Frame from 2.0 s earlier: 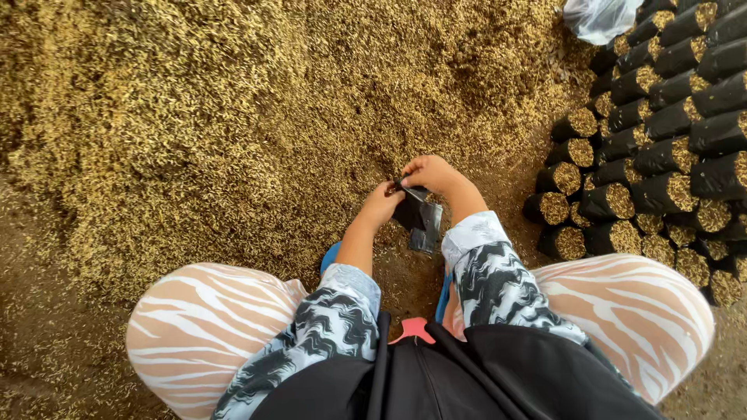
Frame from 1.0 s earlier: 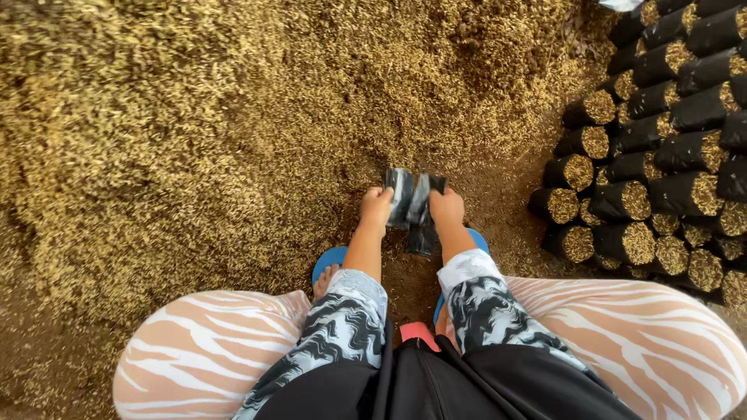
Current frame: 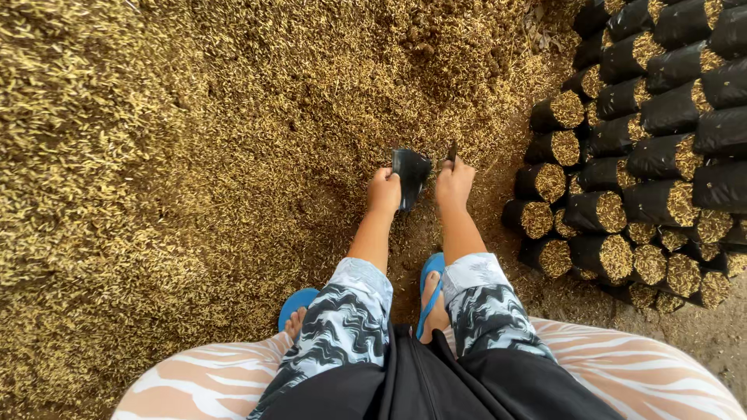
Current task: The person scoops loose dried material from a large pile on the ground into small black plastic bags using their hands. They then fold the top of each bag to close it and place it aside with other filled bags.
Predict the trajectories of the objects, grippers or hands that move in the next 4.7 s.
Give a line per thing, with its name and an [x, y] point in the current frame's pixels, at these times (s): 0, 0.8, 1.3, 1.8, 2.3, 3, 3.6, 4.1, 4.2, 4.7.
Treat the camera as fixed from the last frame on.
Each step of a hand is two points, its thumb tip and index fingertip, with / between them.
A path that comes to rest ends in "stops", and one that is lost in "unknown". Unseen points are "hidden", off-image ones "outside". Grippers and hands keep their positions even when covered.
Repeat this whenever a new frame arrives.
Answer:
small black plastic planting bag: [410, 175] [347, 179] [311, 185] [283, 219] [283, 217] [294, 216] [303, 227] [334, 176] [323, 189] [292, 192]
bunch of flat black plastic bags: [452, 156] [406, 190] stops
left hand: [395, 173]/[391, 170] [340, 176]/[338, 182] [308, 198]/[302, 199] [267, 215]/[272, 215] [258, 227]/[259, 232] [278, 224]/[274, 229] [287, 233]/[277, 222] [281, 203]/[284, 199] [282, 202]/[285, 202] [261, 207]/[265, 210]
right hand: [446, 161]/[447, 167] [339, 170]/[347, 168] [311, 168]/[313, 168] [286, 218]/[292, 210] [303, 223]/[308, 208] [298, 229]/[296, 203] [315, 216]/[318, 204] [345, 183]/[345, 174] [335, 189]/[332, 179] [334, 179]/[335, 177]

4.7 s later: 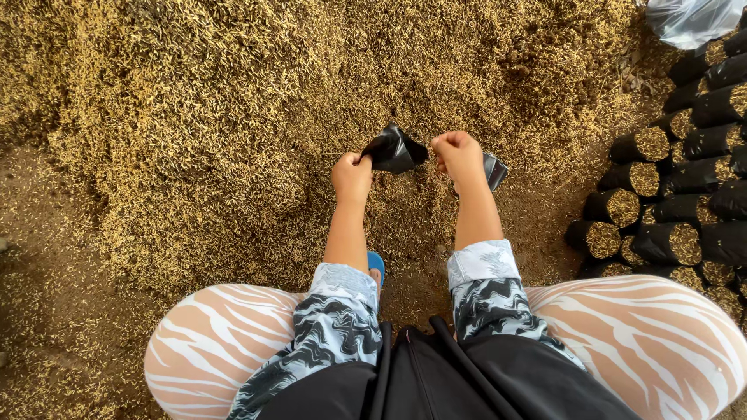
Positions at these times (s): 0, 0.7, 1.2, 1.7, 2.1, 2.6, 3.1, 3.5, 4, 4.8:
small black plastic planting bag: [394, 150] [409, 158] [418, 149] [418, 152] [407, 164] [410, 159] [403, 163] [381, 143] [393, 162] [403, 181]
left hand: [368, 156]/[368, 161] [388, 153]/[385, 153] [391, 163]/[396, 156] [405, 126]/[394, 144] [390, 145]/[388, 145] [410, 155]/[397, 136] [396, 161]/[396, 157] [364, 138]/[361, 141] [379, 157]/[374, 163] [385, 166]/[383, 170]
right hand: [435, 142]/[436, 142] [408, 137]/[408, 150] [433, 127]/[423, 135] [399, 170]/[403, 168] [387, 194]/[400, 178] [452, 132]/[402, 141] [412, 142]/[394, 155] [408, 148]/[409, 137] [408, 170]/[404, 157] [410, 151]/[406, 147]

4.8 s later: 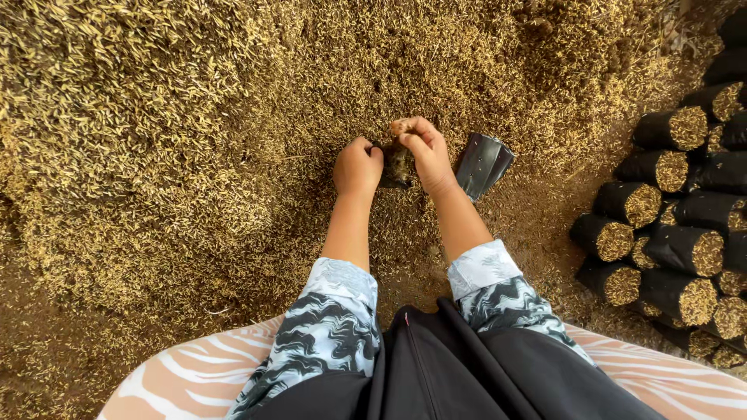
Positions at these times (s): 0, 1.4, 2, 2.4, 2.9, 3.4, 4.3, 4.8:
small black plastic planting bag: [396, 168] [391, 174] [387, 176] [393, 170] [379, 168] [397, 175] stops
left hand: [374, 151]/[371, 155] [390, 187]/[357, 152] [370, 165]/[368, 163] [373, 172]/[367, 172] [382, 177]/[372, 176] [379, 166]/[375, 166] [380, 163]/[378, 160] [390, 161]/[376, 160]
right hand: [403, 136]/[399, 130] [429, 133]/[425, 132] [402, 170]/[407, 153] [371, 119]/[376, 102] [349, 107]/[345, 83] [395, 139]/[393, 141] [413, 166]/[419, 160] [428, 130]/[429, 117]

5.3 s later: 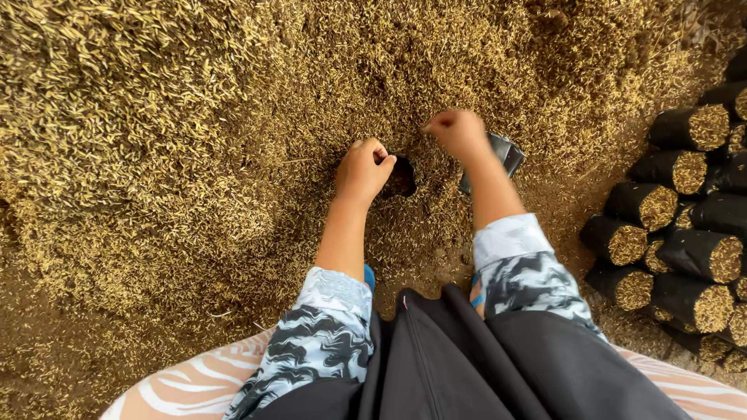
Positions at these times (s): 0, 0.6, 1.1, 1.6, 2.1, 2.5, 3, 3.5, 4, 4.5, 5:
small black plastic planting bag: [399, 176] [395, 182] [389, 181] [390, 176] [392, 175] [389, 159] [394, 164] [404, 176] [406, 174] [399, 174] [405, 168]
left hand: [393, 160]/[382, 161] [383, 181]/[368, 178] [383, 198]/[383, 216] [391, 190]/[392, 206] [371, 183]/[374, 192] [363, 168]/[369, 169] [371, 178]/[373, 184] [395, 166]/[381, 167] [395, 166]/[381, 177] [383, 175]/[380, 182] [392, 173]/[391, 175]
right hand: [429, 129]/[430, 130] [402, 149]/[412, 131] [432, 142]/[428, 146] [416, 154]/[406, 155] [420, 151]/[418, 147] [382, 189]/[397, 164] [420, 175]/[426, 170] [442, 145]/[438, 145] [441, 153]/[434, 144] [419, 169]/[411, 161] [415, 198]/[404, 176]

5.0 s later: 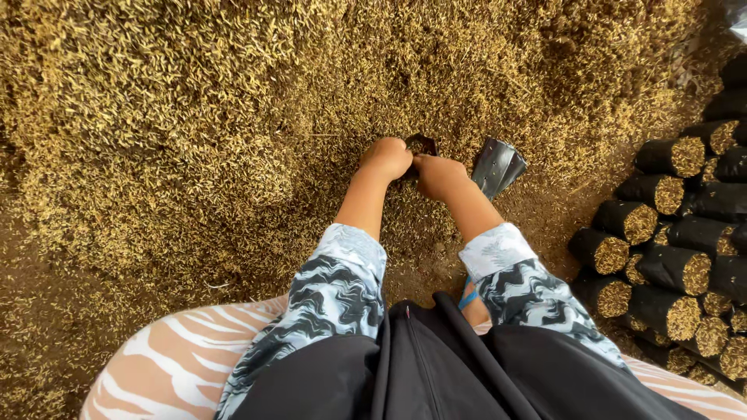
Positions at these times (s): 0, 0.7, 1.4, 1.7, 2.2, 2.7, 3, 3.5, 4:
left hand: [406, 156]/[403, 159] [411, 146]/[400, 134] [406, 157]/[399, 138] [404, 142]/[401, 142] [400, 141]/[394, 143] [393, 167]/[389, 171] [406, 176]/[392, 186] [402, 165]/[395, 171] [396, 162]/[389, 169]
right hand: [424, 183]/[415, 162] [439, 152]/[451, 155] [435, 153]/[431, 143] [423, 177]/[410, 152] [421, 177]/[423, 172] [360, 141]/[367, 98] [368, 118]/[369, 99] [422, 153]/[413, 141] [448, 152]/[451, 138]

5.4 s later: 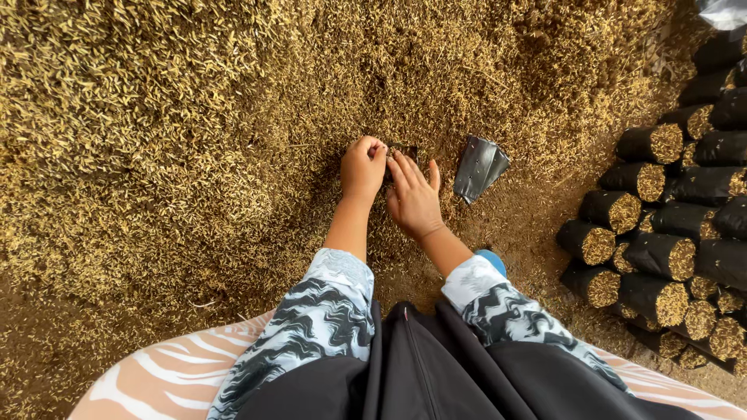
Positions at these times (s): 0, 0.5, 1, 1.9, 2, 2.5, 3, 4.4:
small black plastic planting bag: [399, 165] [398, 162] [380, 164] [384, 164] [394, 163] [392, 164] [382, 168] [391, 162]
left hand: [382, 148]/[380, 150] [386, 168]/[374, 177] [389, 173]/[382, 187] [402, 180]/[387, 196] [400, 177]/[386, 192] [386, 174]/[384, 183] [376, 173]/[377, 184] [389, 169]/[382, 180]
right hand: [394, 189]/[393, 159] [417, 160]/[427, 150] [386, 129]/[394, 119] [386, 126]/[384, 112] [402, 138]/[401, 123] [400, 184]/[391, 161] [398, 159]/[384, 151] [407, 176]/[403, 153]

